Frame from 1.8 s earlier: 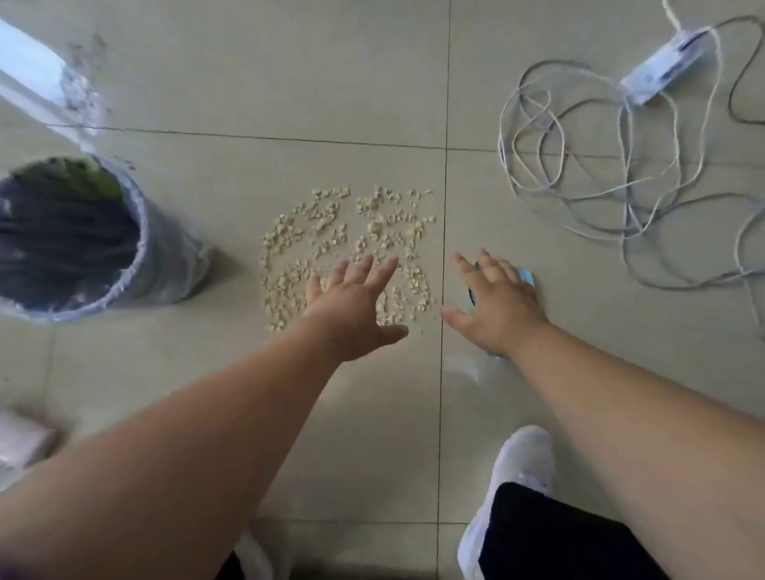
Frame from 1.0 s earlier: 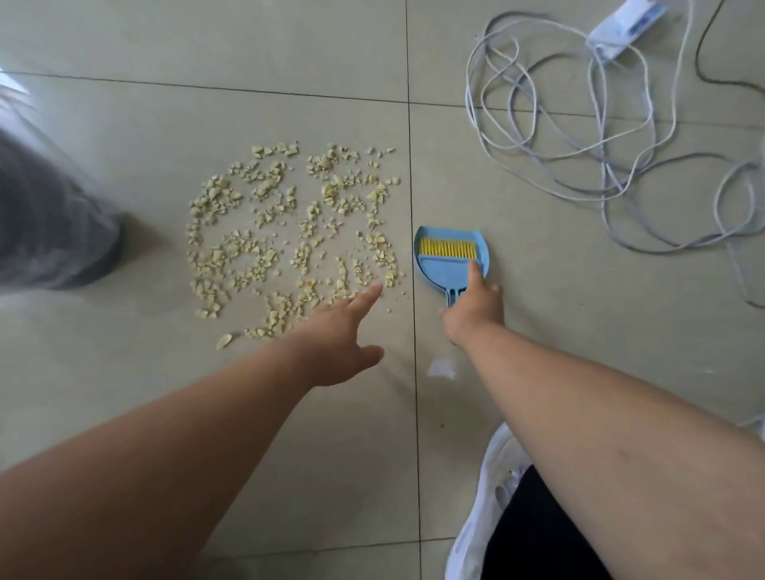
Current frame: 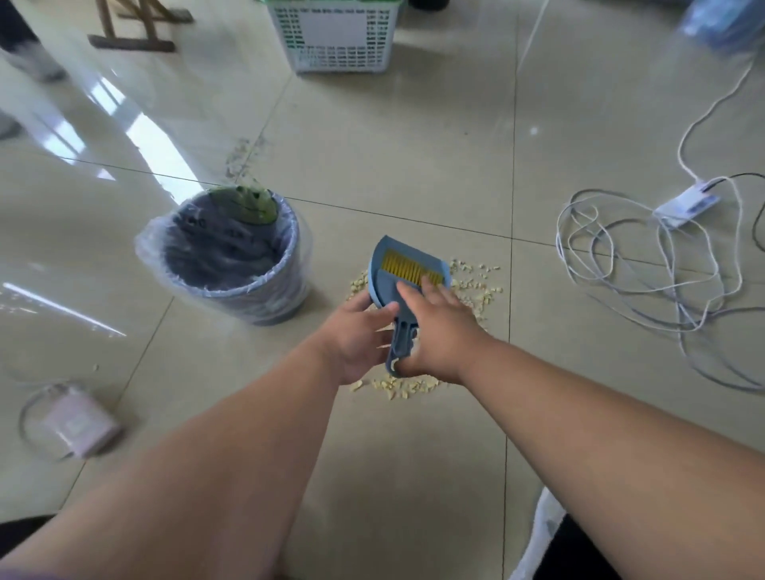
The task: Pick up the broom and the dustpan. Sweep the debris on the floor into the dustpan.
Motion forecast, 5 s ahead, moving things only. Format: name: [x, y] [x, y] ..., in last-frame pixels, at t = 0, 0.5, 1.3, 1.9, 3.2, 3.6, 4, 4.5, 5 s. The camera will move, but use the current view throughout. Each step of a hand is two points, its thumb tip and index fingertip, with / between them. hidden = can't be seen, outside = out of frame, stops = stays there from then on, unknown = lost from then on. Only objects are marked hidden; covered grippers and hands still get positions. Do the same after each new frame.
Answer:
small blue dustpan: [404, 273] [345, 297] [281, 349] [295, 373] [290, 371] [309, 389] [327, 377] [336, 373] [350, 384]
blue hand broom with yellow bristles: [408, 279] [350, 303] [350, 353] [382, 370] [381, 346] [394, 382] [414, 386] [425, 367] [442, 373]
pale seed shell debris: [460, 299] [460, 299] [460, 299] [460, 299] [460, 299] [460, 299] [425, 309] stops
left hand: [397, 311]/[407, 293] [354, 319]/[361, 316] [262, 374]/[266, 352] [269, 394]/[272, 370] [277, 397]/[265, 350] [289, 411]/[292, 359] [312, 402]/[302, 352] [318, 398]/[309, 348] [329, 408]/[323, 355]
right hand: [391, 370]/[401, 280] [345, 366]/[345, 317] [372, 349]/[372, 348] [401, 359]/[400, 363] [401, 346]/[401, 345] [420, 373]/[415, 370] [434, 367]/[428, 368] [449, 346]/[441, 347] [466, 352]/[454, 354]

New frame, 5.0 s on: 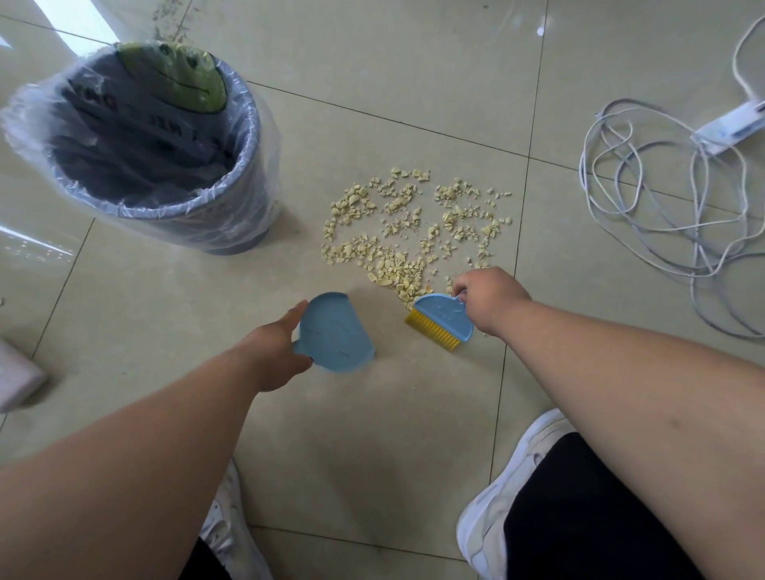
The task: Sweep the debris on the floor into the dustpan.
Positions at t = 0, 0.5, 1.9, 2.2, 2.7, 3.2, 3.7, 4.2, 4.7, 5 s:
small blue dustpan: [333, 332] [326, 319] [282, 286] [273, 272] [283, 264] [301, 254] [311, 247] [307, 250] [308, 262] [307, 264]
blue hand broom with yellow bristles: [442, 319] [428, 302] [377, 248] [353, 238] [334, 207] [388, 223] [362, 175] [405, 190] [412, 217] [392, 190]
pale seed shell debris: [412, 237] [411, 234] [416, 222] [411, 221] [409, 240] [417, 245] [407, 250] [410, 249] [408, 252] [407, 256]
left hand: [308, 357]/[300, 294] [308, 346]/[291, 286] [270, 311]/[239, 266] [265, 301]/[221, 256] [271, 291]/[245, 252] [290, 283]/[256, 238] [303, 275]/[269, 233] [297, 277]/[267, 235] [296, 290]/[264, 250] [294, 292]/[263, 253]
right hand: [472, 297]/[457, 298] [461, 283]/[453, 285] [405, 255]/[411, 257] [384, 242]/[387, 243] [356, 210]/[361, 212] [413, 230]/[416, 237] [384, 178]/[391, 183] [424, 200]/[429, 211] [428, 234]/[431, 252] [408, 195]/[415, 209]

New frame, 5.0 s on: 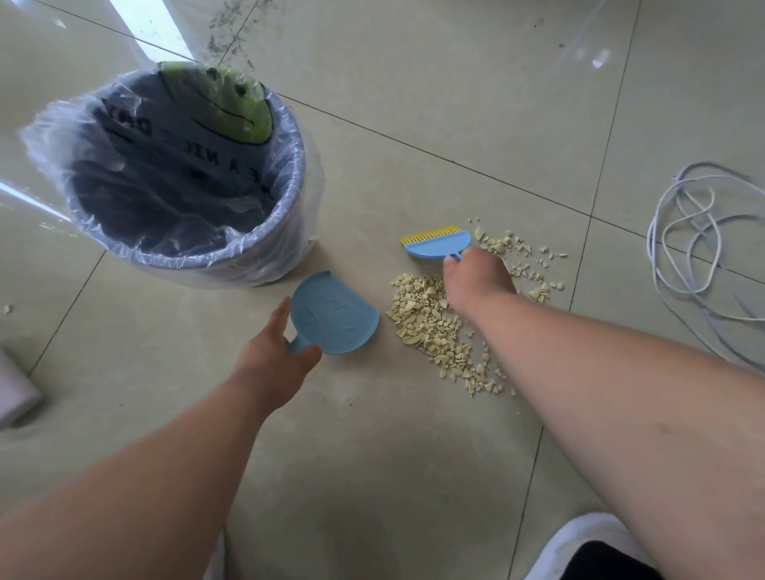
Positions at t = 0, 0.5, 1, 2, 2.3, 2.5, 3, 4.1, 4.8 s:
small blue dustpan: [332, 313] [324, 318] [317, 332] [325, 340] [325, 351] [335, 358] [353, 360] [372, 384] [382, 377]
blue hand broom with yellow bristles: [438, 243] [435, 283] [409, 307] [447, 323] [416, 353] [426, 350] [466, 342] [485, 377] [514, 371]
pale seed shell debris: [445, 318] [442, 319] [462, 305] [482, 303] [473, 305] [474, 305] [488, 300] stops
left hand: [314, 345]/[287, 295] [306, 348]/[277, 296] [297, 360]/[271, 307] [301, 363]/[282, 309] [294, 364]/[288, 313] [304, 375]/[300, 321] [320, 377]/[316, 322] [342, 401]/[336, 342] [352, 394]/[347, 337]
right hand: [455, 252]/[460, 266] [454, 302]/[457, 324] [437, 321]/[442, 336] [480, 326]/[479, 336] [447, 345]/[445, 353] [461, 349]/[463, 364] [505, 336]/[497, 341] [520, 356]/[515, 355] [545, 352]/[535, 349]

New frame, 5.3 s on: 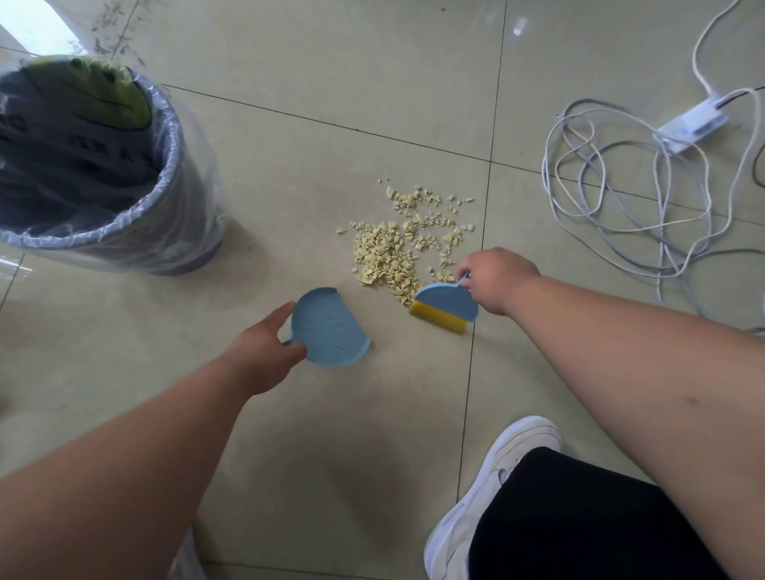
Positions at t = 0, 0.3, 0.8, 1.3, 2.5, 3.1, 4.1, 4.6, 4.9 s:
small blue dustpan: [329, 328] [327, 319] [305, 310] [301, 310] [311, 288] [305, 285] [296, 278] [288, 280] [282, 284]
blue hand broom with yellow bristles: [445, 305] [438, 289] [510, 301] [465, 280] [451, 243] [437, 197] [391, 195] [445, 189] [390, 163]
pale seed shell debris: [399, 249] [397, 248] [401, 256] [399, 256] [397, 253] [398, 254] [391, 255] [393, 263] [391, 261]
left hand: [300, 345]/[293, 299] [299, 335]/[291, 293] [281, 326]/[270, 284] [274, 325]/[265, 283] [286, 309]/[277, 268] [278, 308]/[266, 267] [271, 300]/[258, 259] [264, 302]/[249, 263] [255, 306]/[242, 266]
right hand: [468, 282]/[459, 284] [469, 270]/[470, 272] [527, 289]/[531, 290] [492, 272]/[496, 271] [476, 229]/[480, 253] [453, 191]/[455, 214] [406, 198]/[402, 210] [462, 185]/[460, 205] [400, 166]/[400, 185]

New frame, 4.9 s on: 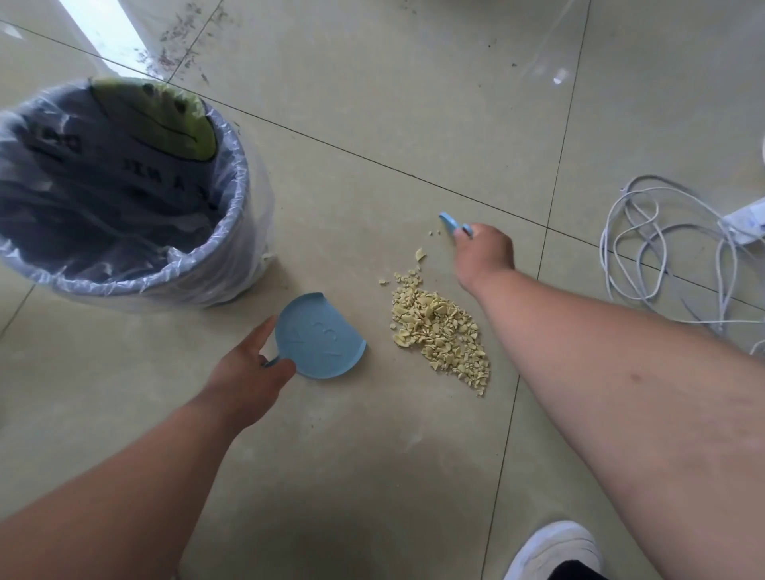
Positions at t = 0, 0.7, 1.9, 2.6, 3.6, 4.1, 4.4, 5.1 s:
small blue dustpan: [318, 337] [318, 340] [351, 338] [360, 348] [362, 355] [364, 360] [363, 362] [392, 341]
blue hand broom with yellow bristles: [452, 224] [410, 292] [384, 321] [444, 328] [484, 355] [389, 352] [383, 347] [439, 323]
pale seed shell debris: [436, 326] [422, 332] [387, 342] [403, 342] [396, 354] [368, 354] [366, 353] [404, 331]
left hand: [287, 361]/[278, 312] [287, 362]/[282, 313] [314, 335]/[326, 299] [328, 343]/[334, 308] [331, 348]/[336, 314] [331, 357]/[341, 322] [325, 362]/[336, 325] [340, 348]/[352, 303]
right hand: [462, 228]/[458, 248] [434, 306]/[428, 292] [407, 346]/[402, 327] [449, 355]/[452, 335] [487, 386]/[491, 360] [381, 390]/[389, 358] [380, 385]/[388, 353] [467, 321]/[464, 296]

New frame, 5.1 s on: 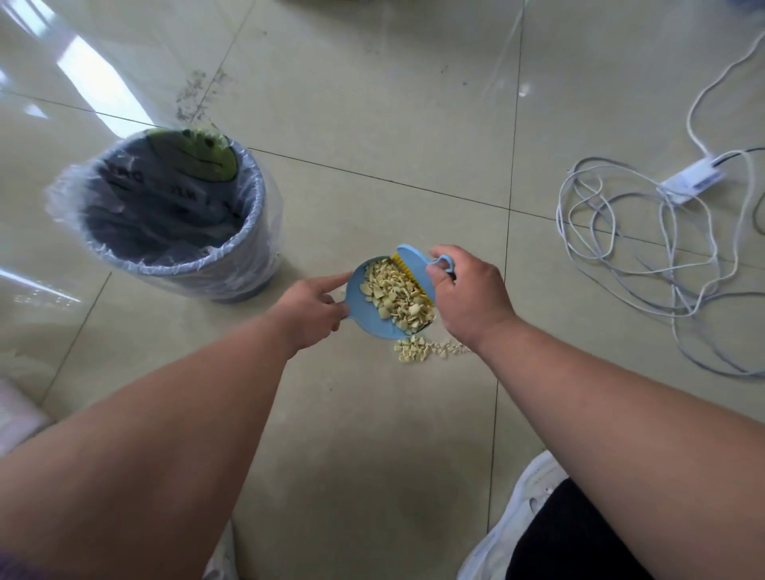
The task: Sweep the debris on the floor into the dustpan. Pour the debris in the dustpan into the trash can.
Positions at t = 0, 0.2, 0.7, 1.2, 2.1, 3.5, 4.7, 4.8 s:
small blue dustpan: [385, 298] [395, 291] [400, 260] [290, 201] [123, 197] [129, 175] [276, 184] [311, 212]
blue hand broom with yellow bristles: [416, 271] [433, 262] [453, 226] [343, 157] [128, 179] [198, 148] [346, 166] [372, 193]
pale seed shell debris: [396, 295] [406, 288] [410, 256] [309, 201] [188, 230] [193, 230] hidden hidden
left hand: [345, 306]/[351, 273] [350, 300]/[357, 262] [346, 266]/[357, 225] [222, 212]/[253, 166] [50, 187]/[85, 156] [38, 169]/[90, 132] [215, 196]/[236, 148] [253, 224]/[262, 177]
right hand: [435, 264]/[432, 250] [457, 243]/[451, 237] [484, 174]/[487, 195] [364, 80]/[372, 116] [151, 152]/[153, 170] [228, 137]/[228, 139] [373, 150]/[369, 149] [397, 177]/[394, 175]

